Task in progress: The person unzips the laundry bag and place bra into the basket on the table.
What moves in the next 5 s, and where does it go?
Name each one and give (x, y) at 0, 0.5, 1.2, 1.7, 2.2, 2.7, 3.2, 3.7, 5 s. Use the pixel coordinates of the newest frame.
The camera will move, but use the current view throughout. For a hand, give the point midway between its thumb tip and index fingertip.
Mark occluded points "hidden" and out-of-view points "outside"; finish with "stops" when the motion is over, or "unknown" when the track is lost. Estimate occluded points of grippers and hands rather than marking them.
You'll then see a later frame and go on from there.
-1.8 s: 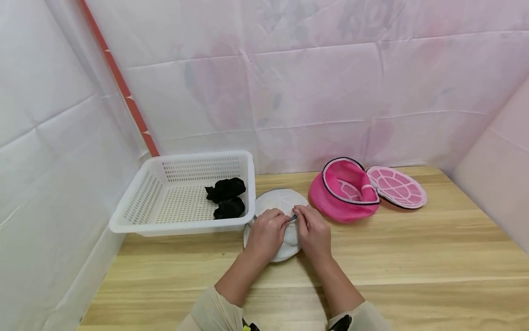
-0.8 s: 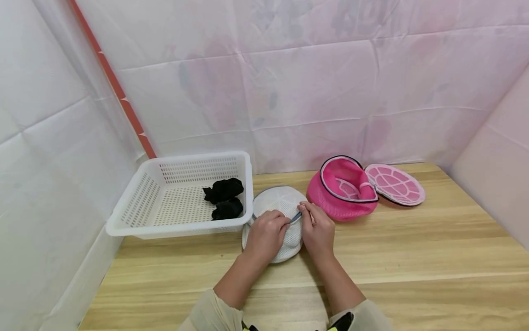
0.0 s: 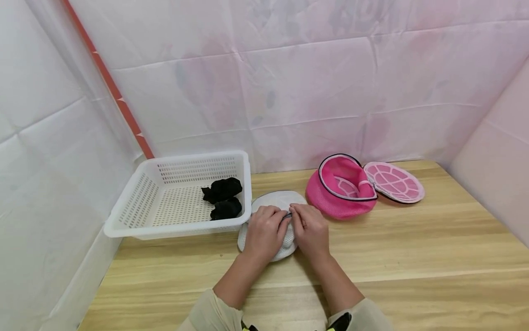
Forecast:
right hand: (300, 210) (302, 209) (304, 208) (306, 207) (297, 211) (297, 211) (305, 207) (313, 204) (310, 210)

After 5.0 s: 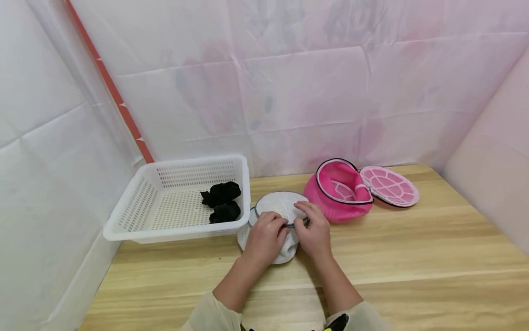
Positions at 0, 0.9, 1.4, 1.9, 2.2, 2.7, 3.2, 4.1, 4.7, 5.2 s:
white mesh laundry bag: (276, 226) (279, 229) (277, 226) (278, 219) (278, 221) (278, 221) (279, 221) (284, 214) (275, 220) (273, 216)
yellow bra with black trim: hidden (275, 214) (275, 214) (275, 214) (284, 210) (283, 208) (283, 207) (293, 187) (271, 183) (225, 179)
left hand: (297, 228) (285, 243) (285, 240) (289, 232) (291, 208) (287, 215) (287, 212) (303, 180) (275, 163) (239, 163)
right hand: (307, 213) (318, 207) (312, 213) (307, 218) stops

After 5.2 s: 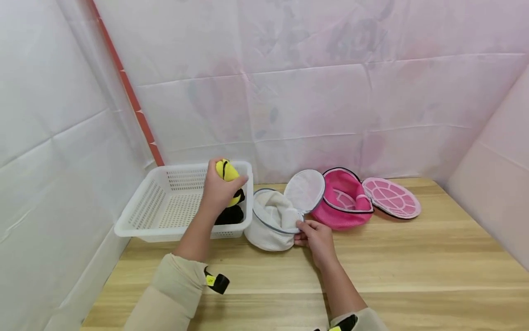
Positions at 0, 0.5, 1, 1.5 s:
yellow bra with black trim: (229, 180) (209, 199) (210, 208) (210, 209)
left hand: (243, 168) (219, 205) (220, 215) (220, 215)

